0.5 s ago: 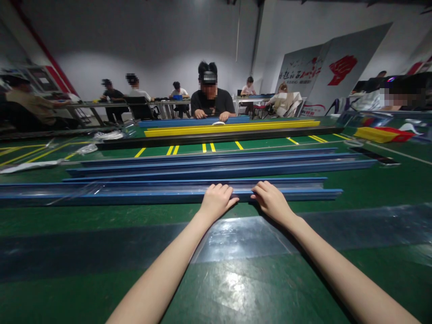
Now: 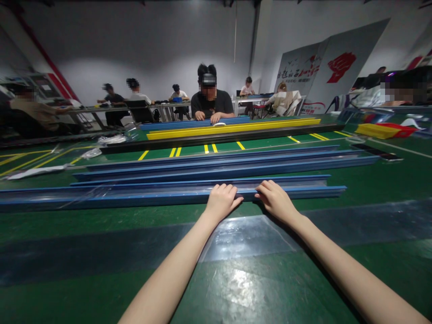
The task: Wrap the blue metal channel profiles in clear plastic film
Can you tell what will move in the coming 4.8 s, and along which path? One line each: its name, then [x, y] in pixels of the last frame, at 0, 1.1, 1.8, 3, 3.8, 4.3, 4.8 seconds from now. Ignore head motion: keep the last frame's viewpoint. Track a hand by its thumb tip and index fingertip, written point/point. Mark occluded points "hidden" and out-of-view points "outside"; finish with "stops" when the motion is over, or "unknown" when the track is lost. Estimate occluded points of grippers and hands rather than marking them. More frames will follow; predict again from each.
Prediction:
blue metal channel profile: [171, 193] [163, 195] [177, 194] [193, 194] [193, 194] [197, 193] [197, 193]
left hand: [243, 199]/[234, 195] [215, 200]/[212, 195] [216, 201]/[210, 193] [220, 201]/[214, 194] stops
right hand: [256, 194]/[256, 195] [242, 195]/[242, 194] [256, 193]/[256, 194] [252, 192]/[255, 193] [246, 196]/[244, 190] stops

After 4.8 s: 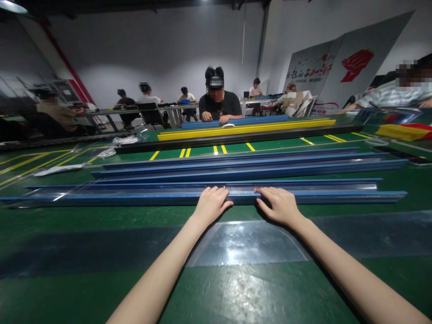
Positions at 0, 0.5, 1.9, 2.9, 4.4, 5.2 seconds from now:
right hand: [259, 200]/[256, 192] [259, 200]/[256, 192] [260, 199]/[256, 192] [260, 199]/[256, 192] [266, 197]/[269, 199] [260, 198]/[264, 195]

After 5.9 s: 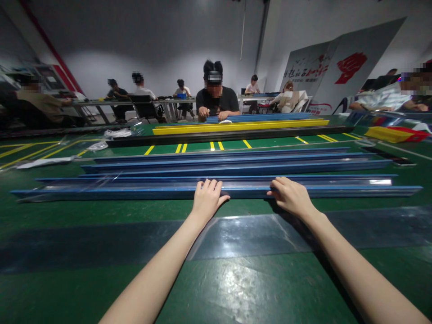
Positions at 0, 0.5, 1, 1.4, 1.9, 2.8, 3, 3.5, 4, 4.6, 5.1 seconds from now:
right hand: [269, 190]/[273, 192] [261, 193]/[262, 191] [253, 194]/[251, 190] [253, 194]/[250, 188] stops

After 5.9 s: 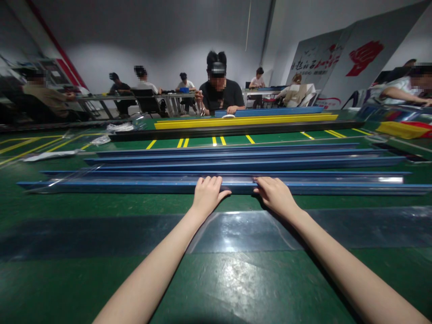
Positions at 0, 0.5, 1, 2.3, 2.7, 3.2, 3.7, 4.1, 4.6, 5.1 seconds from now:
blue metal channel profile: [223, 184] [223, 185] [224, 185] [224, 186] [225, 186] [222, 185] [232, 185] [233, 185] [244, 183] [252, 184]
right hand: [256, 189]/[254, 184] [254, 190]/[256, 188] [254, 190]/[256, 188] [254, 190]/[256, 188] [254, 190]/[256, 188] [253, 189]/[253, 186] [245, 188]/[245, 188] [251, 186]/[249, 187] [270, 185]/[269, 186] [280, 187]/[278, 188]

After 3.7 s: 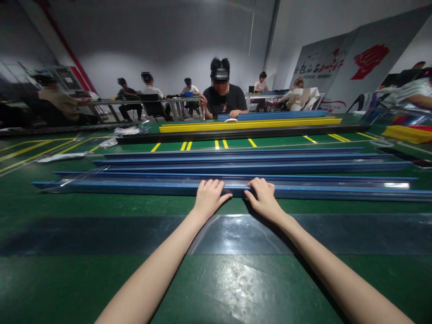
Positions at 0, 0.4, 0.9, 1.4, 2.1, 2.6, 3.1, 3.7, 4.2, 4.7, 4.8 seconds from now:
blue metal channel profile: [233, 188] [234, 187] [245, 186] [253, 187] [255, 187] [269, 187] [269, 187] [272, 186] stops
left hand: [232, 195]/[223, 189] [232, 195]/[227, 187] [230, 194]/[225, 184] [231, 196]/[225, 183] [232, 197]/[225, 183] [232, 196]/[226, 181] [231, 194]/[224, 179] [231, 194]/[222, 186] stops
right hand: [246, 191]/[246, 191] [252, 189]/[250, 190] [271, 188]/[270, 189] [281, 191]/[279, 192] [250, 190]/[257, 191] [270, 188]/[276, 190] [267, 190]/[270, 188] [257, 192]/[261, 186] [259, 196]/[259, 185] [263, 195]/[259, 184] [263, 195]/[259, 183]

